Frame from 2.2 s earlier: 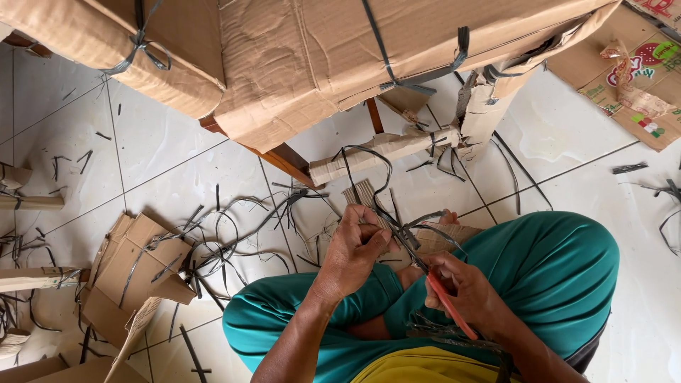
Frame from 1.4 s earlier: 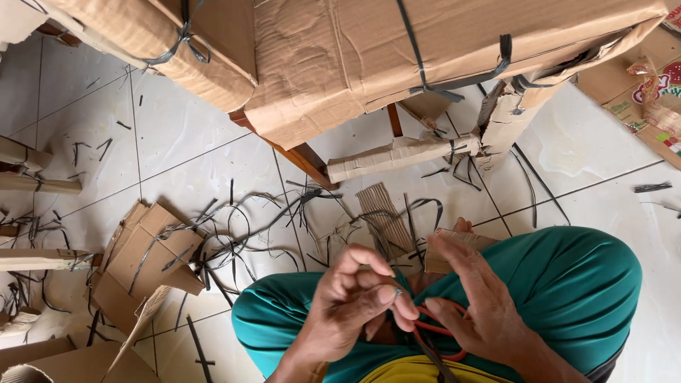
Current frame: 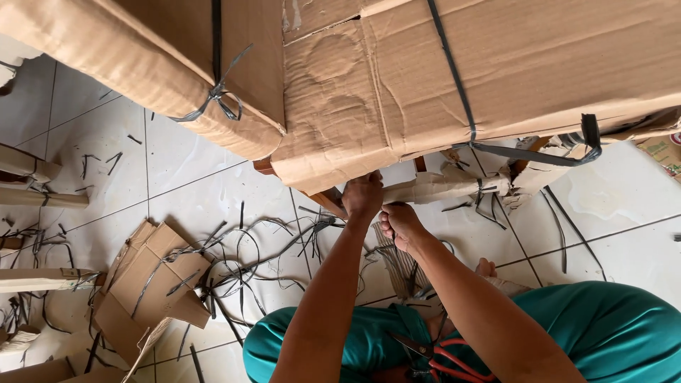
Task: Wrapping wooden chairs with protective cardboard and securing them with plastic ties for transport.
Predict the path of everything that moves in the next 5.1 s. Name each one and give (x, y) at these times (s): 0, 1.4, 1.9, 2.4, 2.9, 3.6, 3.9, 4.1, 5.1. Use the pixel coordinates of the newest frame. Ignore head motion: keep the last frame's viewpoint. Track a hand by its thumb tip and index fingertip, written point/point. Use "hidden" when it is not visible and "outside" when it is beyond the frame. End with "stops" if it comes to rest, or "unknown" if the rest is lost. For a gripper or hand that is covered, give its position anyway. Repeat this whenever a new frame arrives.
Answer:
left hand: (377, 178)/(380, 184) (367, 220)/(373, 224) (368, 219)/(372, 218) (373, 217)/(375, 215) (371, 221)/(373, 231) (369, 224)/(373, 239) (378, 224)/(381, 222) (381, 219)/(385, 216) (371, 219)/(366, 210)
right hand: (384, 206)/(380, 209) (380, 220)/(378, 216) (388, 234)/(376, 217) (379, 213)/(378, 214) (392, 188)/(387, 192) (387, 180)/(382, 186) (393, 198)/(387, 202) (388, 215)/(385, 217) (381, 216)/(381, 218)

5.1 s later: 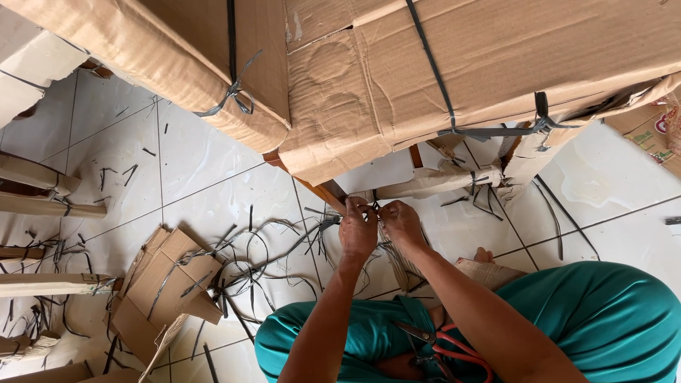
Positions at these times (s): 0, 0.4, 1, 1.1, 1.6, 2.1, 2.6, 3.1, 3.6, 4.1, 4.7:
right hand: (379, 210)/(379, 212) (380, 209)/(376, 202) (382, 212)/(375, 203) (384, 212)/(375, 203) (381, 211)/(379, 209) (380, 212)/(380, 209) (387, 208)/(387, 205) (388, 201)/(387, 199) (385, 196)/(383, 199) (390, 191)/(391, 190) (389, 196)/(384, 192)

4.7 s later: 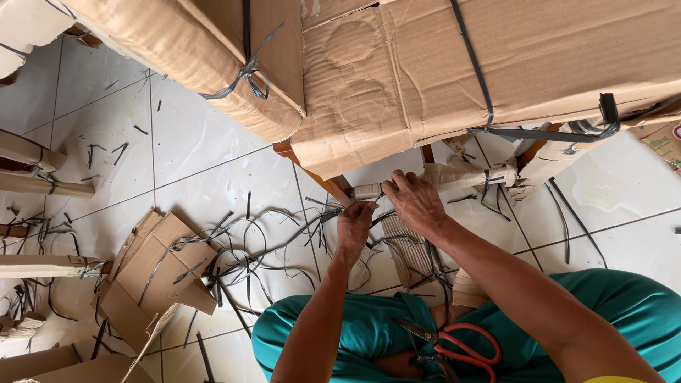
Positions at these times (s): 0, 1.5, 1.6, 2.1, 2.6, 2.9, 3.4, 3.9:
red-handled scissors: (445, 340) (444, 340) (445, 340) (521, 288) (422, 256) (431, 265) (421, 245) (427, 263)
long black plastic tie: (380, 197) (415, 219) (414, 218) (408, 237) (373, 241) (366, 239) (377, 228) (392, 242)
left hand: (375, 203)/(379, 207) (356, 237)/(357, 232) (357, 238)/(359, 233) (385, 193)/(377, 196) (376, 211)/(380, 213) (373, 214)/(377, 215) (377, 222)/(383, 226) (366, 247)/(364, 241)
right hand: (395, 191)/(391, 186) (462, 367)/(455, 335) (468, 364)/(457, 332) (532, 286)/(507, 279) (413, 261)/(411, 242) (423, 264)/(421, 252) (411, 242)/(411, 232) (421, 263)/(418, 249)

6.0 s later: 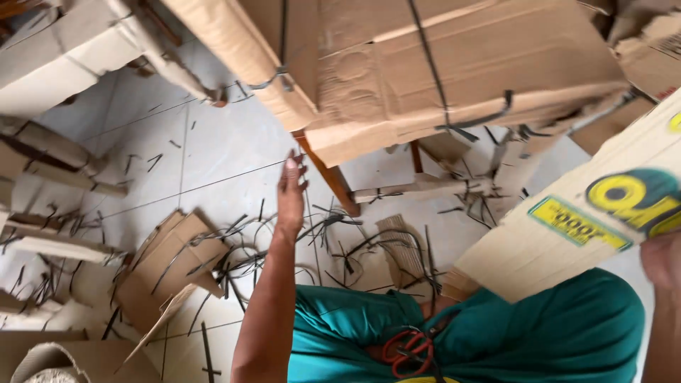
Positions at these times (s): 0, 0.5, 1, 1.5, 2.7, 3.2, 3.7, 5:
cardboard-wrapped wooden chair: (399, 85) (399, 85) (399, 85) (399, 85) (399, 85) (399, 85) (401, 75) (413, 60)
cardboard strip with yellow print: (585, 213) (351, 225) (322, 180) (312, 206) (322, 180) (324, 191) (340, 187) (414, 182)
left hand: (291, 162)/(292, 152) (326, 214)/(328, 203) (304, 165)/(309, 162) (301, 215)/(309, 208) (297, 165)/(301, 164) (293, 152)/(315, 142) (305, 141)/(338, 143) (388, 160)/(395, 161)
right hand: (670, 188)/(651, 182) (367, 214)/(361, 206) (331, 159)/(348, 175) (324, 246)/(309, 218) (340, 175)/(344, 176) (376, 193)/(373, 176) (450, 88)/(467, 40) (425, 193)/(428, 190)

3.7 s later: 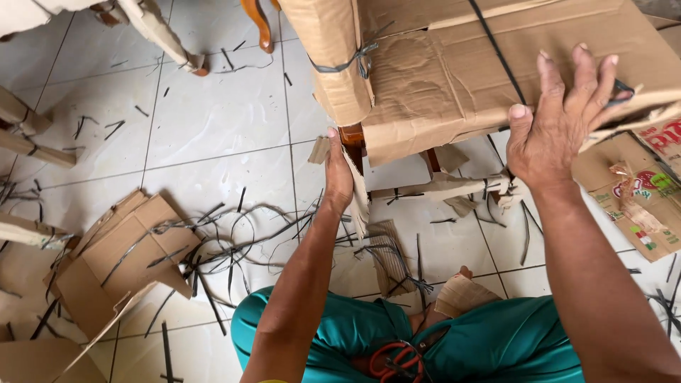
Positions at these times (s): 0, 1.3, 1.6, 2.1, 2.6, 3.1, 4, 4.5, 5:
cardboard-wrapped wooden chair: (458, 80) (480, 65) stops
cardboard strip with yellow print: (358, 189) (442, 196) (457, 195) (449, 182) (456, 177) (449, 184) (436, 181) stops
left hand: (330, 134)/(358, 140) (418, 168)/(424, 170) (423, 175)/(428, 178) (457, 173)/(420, 143) (486, 174)/(450, 152) (471, 167)/(437, 143) (474, 175)/(420, 139) (463, 181)/(434, 162) (467, 167)/(440, 149)
right hand: (520, 104)/(539, 55) (452, 208)/(455, 206) (478, 198)/(479, 204) (468, 193)/(467, 204) (471, 204)/(479, 184) (411, 239)/(449, 218) (438, 216)/(446, 211) (440, 216)/(442, 213) (446, 211)/(449, 213)

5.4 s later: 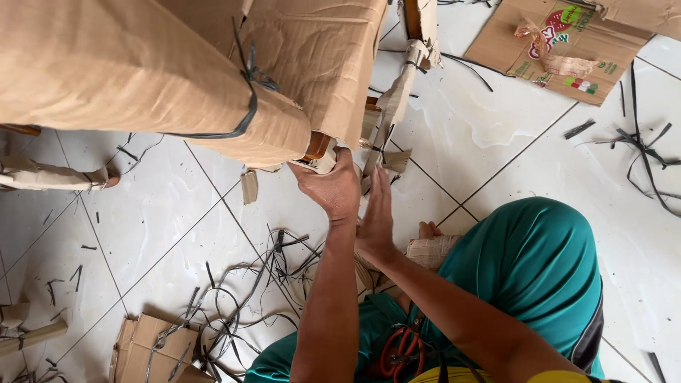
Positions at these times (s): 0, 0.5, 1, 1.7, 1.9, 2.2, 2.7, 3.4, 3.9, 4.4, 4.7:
cardboard strip with yellow print: (332, 165) (334, 165) (324, 168) (340, 170) (336, 163) (344, 173) (334, 164) stops
short black plastic tie: (644, 160) (644, 160) (644, 160) (606, 214) (578, 177) (438, 193) (383, 151) (355, 165) (297, 168) (334, 182) (340, 206)
left hand: (339, 146)/(311, 144) (359, 168)/(339, 148) (345, 175)/(329, 148) (342, 174)/(321, 143) (346, 170)/(324, 140) (351, 170)/(335, 146) (355, 166)/(338, 140) (358, 175)/(344, 141) (300, 170)/(300, 171) (332, 173)/(348, 188) (344, 178)/(361, 181)
right hand: (347, 199)/(374, 167) (317, 186)/(321, 179) (328, 191)/(325, 176) (587, 225)/(589, 233) (575, 173)/(559, 159) (439, 180)/(420, 163) (386, 149)/(378, 140) (336, 175)/(339, 151) (329, 168)/(345, 152) (352, 192)/(357, 165) (353, 242)/(349, 226)

